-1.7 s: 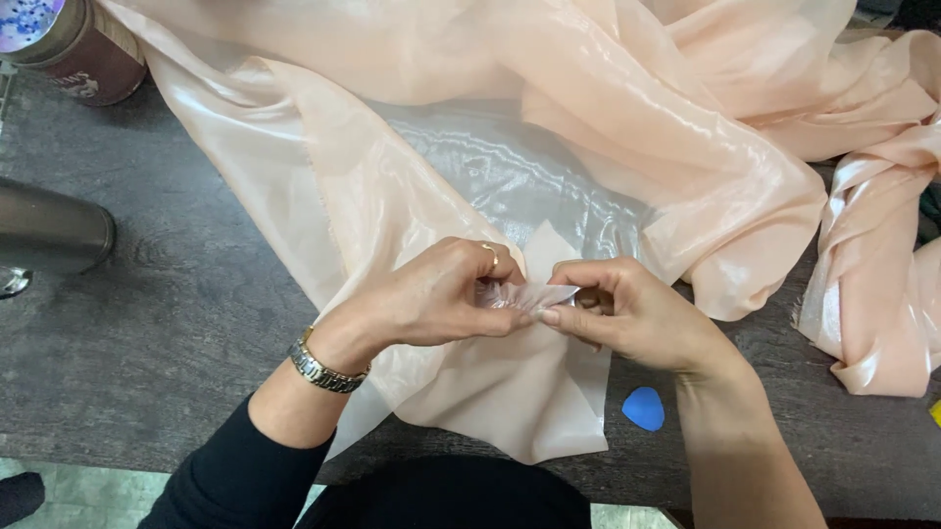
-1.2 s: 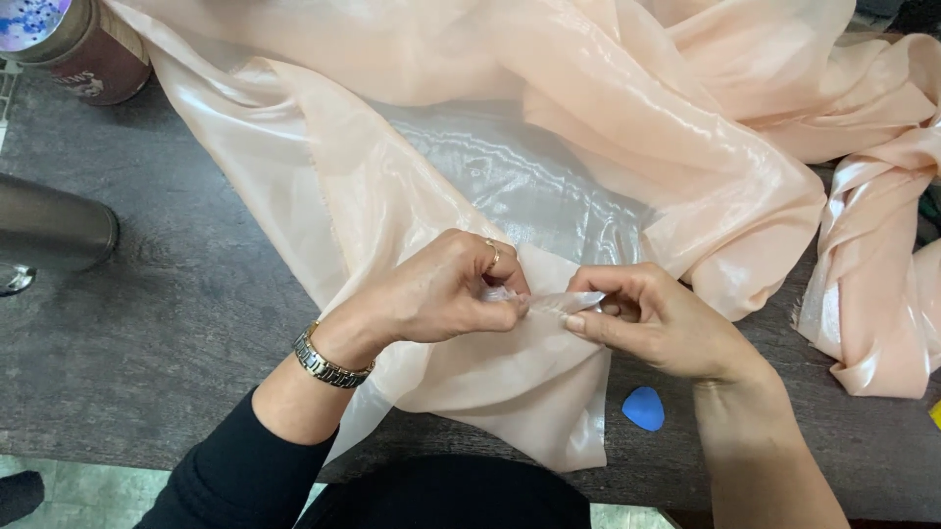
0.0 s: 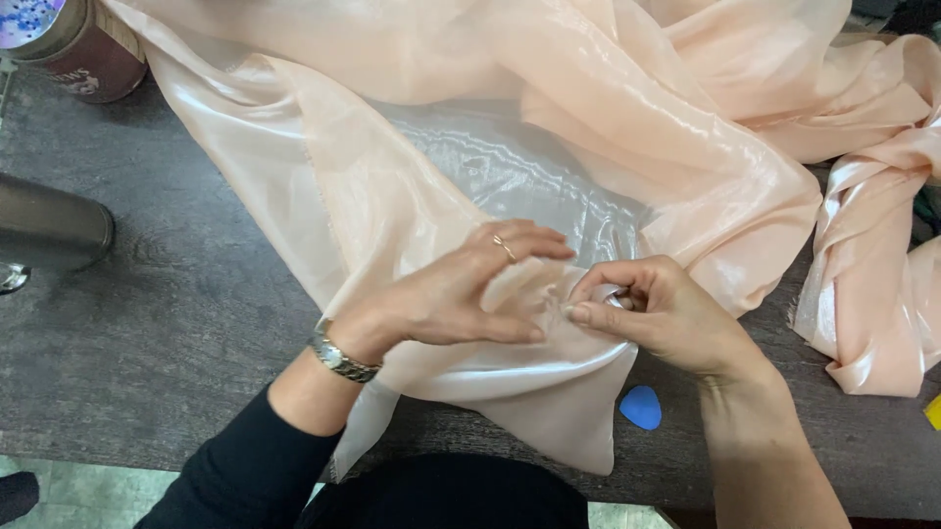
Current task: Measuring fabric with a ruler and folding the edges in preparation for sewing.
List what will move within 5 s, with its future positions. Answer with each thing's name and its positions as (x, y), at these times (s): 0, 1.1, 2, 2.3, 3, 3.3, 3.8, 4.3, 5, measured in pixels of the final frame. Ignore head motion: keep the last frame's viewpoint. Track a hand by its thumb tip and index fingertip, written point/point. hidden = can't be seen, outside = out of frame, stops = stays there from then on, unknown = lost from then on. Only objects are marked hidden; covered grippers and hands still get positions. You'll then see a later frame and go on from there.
left hand: (542, 341)/(570, 265) (536, 345)/(529, 325) (518, 283)/(552, 288) (549, 322)/(557, 300) (537, 309)/(526, 303) (548, 318)/(541, 302) (544, 314)/(537, 310) (535, 309)/(528, 315) (497, 296)/(495, 308)
right hand: (573, 312)/(568, 314) (584, 328)/(577, 334) (598, 320)/(591, 323) (582, 313)/(575, 320) (586, 317)/(576, 318) (581, 315)/(573, 321) (576, 315)/(574, 324) (577, 314)/(576, 326) (596, 318)/(591, 324)

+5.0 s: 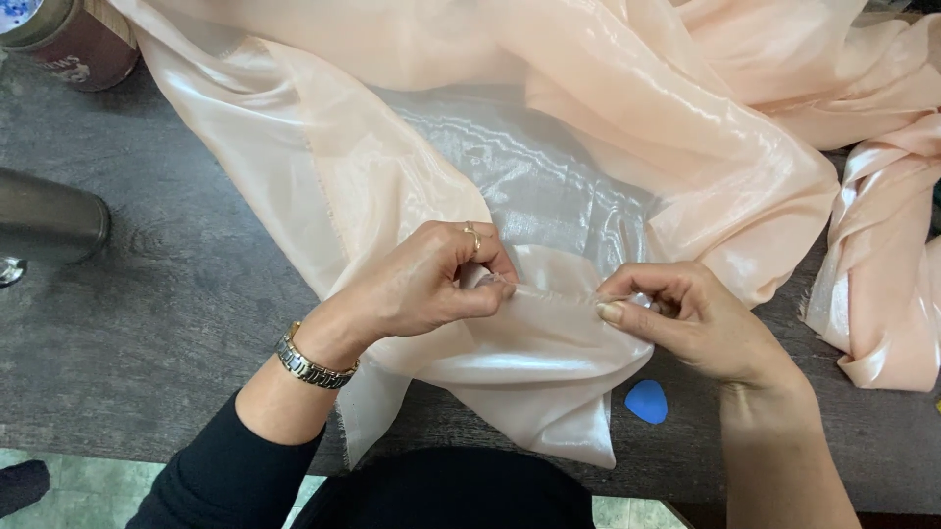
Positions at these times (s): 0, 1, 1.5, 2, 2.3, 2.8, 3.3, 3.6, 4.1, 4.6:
left hand: (499, 291)/(496, 304) (518, 299)/(519, 308) (492, 287)/(495, 298) (513, 299)/(506, 299) (487, 288)/(517, 252) (508, 285)/(547, 259) (510, 300)/(543, 291) (533, 305)/(534, 303) (529, 306)/(532, 291) (541, 308)/(543, 302)
right hand: (601, 314)/(596, 319) (593, 313)/(589, 320) (603, 311)/(596, 316) (534, 309)/(519, 292) (551, 307)/(547, 315) (567, 310)/(562, 319) (576, 304)/(573, 312) (573, 308)/(568, 313) (574, 305)/(567, 312) (568, 310)/(561, 315)

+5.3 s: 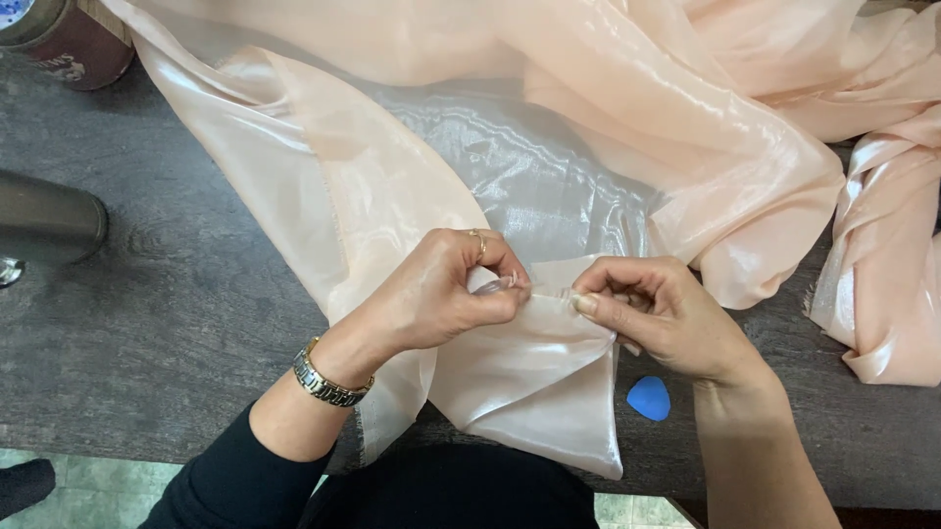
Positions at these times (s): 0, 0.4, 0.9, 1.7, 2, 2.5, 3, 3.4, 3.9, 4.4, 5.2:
left hand: (519, 295)/(523, 294) (500, 289)/(512, 284) (461, 261)/(487, 264) (509, 292)/(495, 303) (511, 301)/(520, 288) (533, 303)/(536, 305) (500, 292)/(498, 298) (483, 292)/(482, 294) (487, 279)/(482, 294) (482, 282)/(485, 300) (512, 301)/(510, 306)
right hand: (580, 305)/(571, 309) (590, 303)/(583, 307) (583, 305)/(580, 298) (586, 300)/(578, 297) (576, 302)/(569, 299) (563, 307)/(554, 307) (579, 303)/(572, 303) (590, 298)/(583, 295) (573, 294)/(563, 287) (553, 295)/(545, 295) (554, 299)/(549, 301)

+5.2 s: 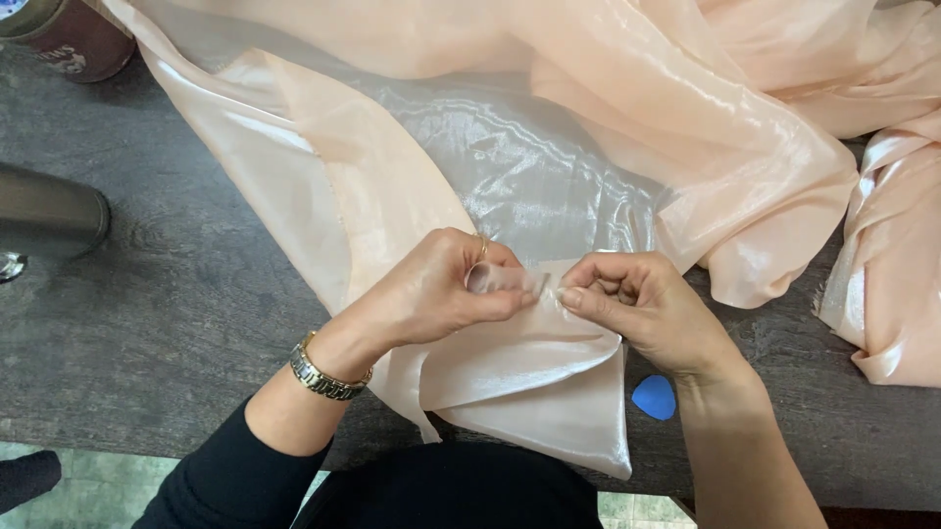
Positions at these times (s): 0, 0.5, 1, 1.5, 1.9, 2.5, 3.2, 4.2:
left hand: (518, 299)/(516, 304) (486, 286)/(488, 298) (444, 277)/(445, 285) (394, 259)/(406, 256) (347, 216)/(380, 215) (547, 303)/(562, 256) (518, 318)/(485, 314) (456, 312)/(438, 317)
right hand: (560, 298)/(555, 299) (572, 296)/(566, 298) (596, 294)/(591, 292) (637, 284)/(635, 295) (666, 275)/(670, 292) (619, 304)/(617, 314) (631, 288)/(631, 301) (662, 281)/(660, 294)

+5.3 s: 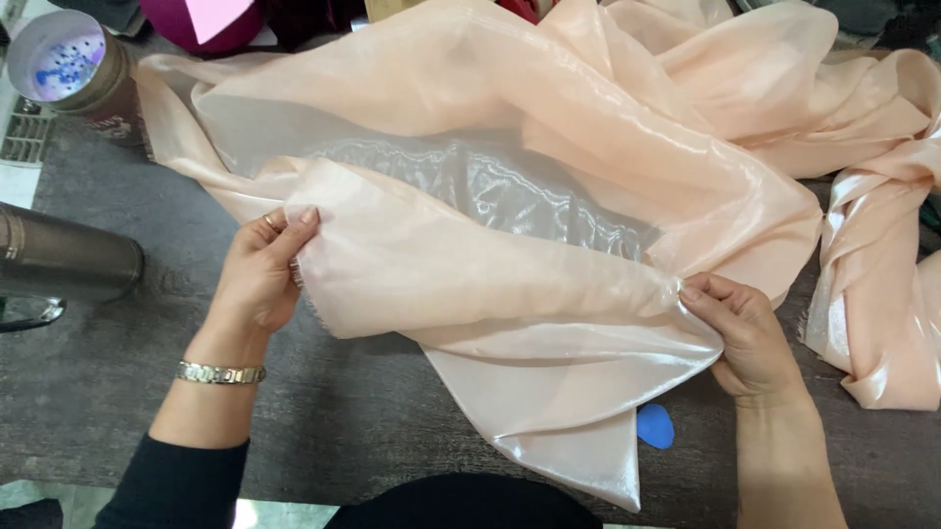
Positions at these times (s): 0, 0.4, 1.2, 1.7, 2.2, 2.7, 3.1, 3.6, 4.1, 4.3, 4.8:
sheer peach fabric: (485, 223) (483, 221) (505, 263) (502, 255) (503, 252) (485, 249) (468, 250) (461, 244) (464, 237) (463, 237) (458, 244)
left hand: (313, 213)/(321, 217) (283, 192)/(288, 196) (533, 345)/(530, 361) (492, 309)/(500, 335) (545, 355)/(540, 369) (509, 330)/(484, 379) (496, 333)/(468, 385) (476, 354)/(478, 359) (394, 317)/(391, 333) (393, 320)/(392, 338) (528, 410)/(517, 369)
right hand: (683, 294)/(676, 297) (664, 317)/(655, 308) (562, 402)/(551, 365) (591, 368)/(590, 370) (589, 370)/(580, 365) (590, 339)/(588, 357) (583, 335)/(581, 359) (561, 358)/(557, 364) (606, 341)/(604, 358) (602, 326)/(594, 343) (485, 352)/(492, 364)

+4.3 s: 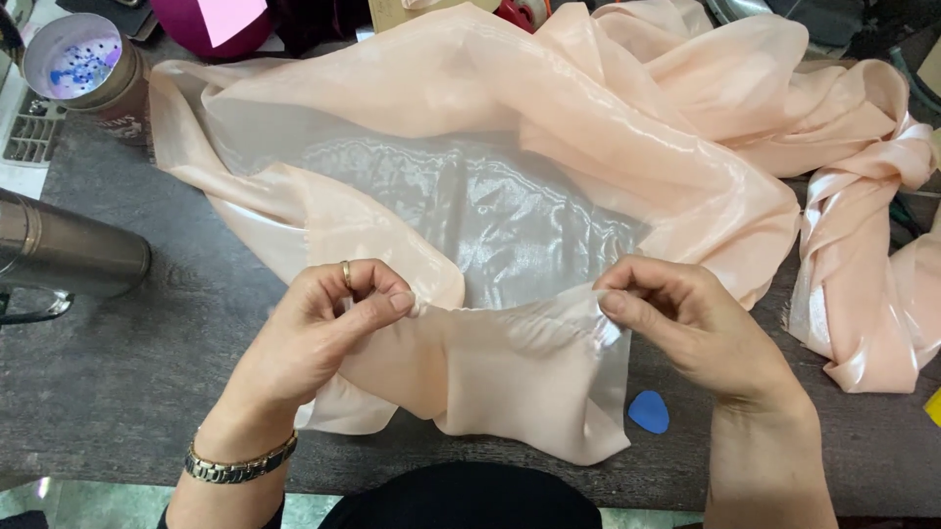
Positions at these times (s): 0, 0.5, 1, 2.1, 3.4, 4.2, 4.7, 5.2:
left hand: (408, 296)/(406, 313) (538, 372)/(526, 338) (432, 287)/(381, 324) (514, 281)/(495, 307) (504, 294)/(493, 336) (474, 256)/(484, 173) (537, 323)/(550, 315) (531, 314)/(540, 312)
right hand: (604, 298)/(596, 316) (497, 318)/(503, 332) (572, 336)/(582, 339) (507, 325)/(512, 327) (618, 264)/(610, 267) (538, 342)/(531, 340) (559, 328)/(553, 331) (556, 329)/(554, 323)

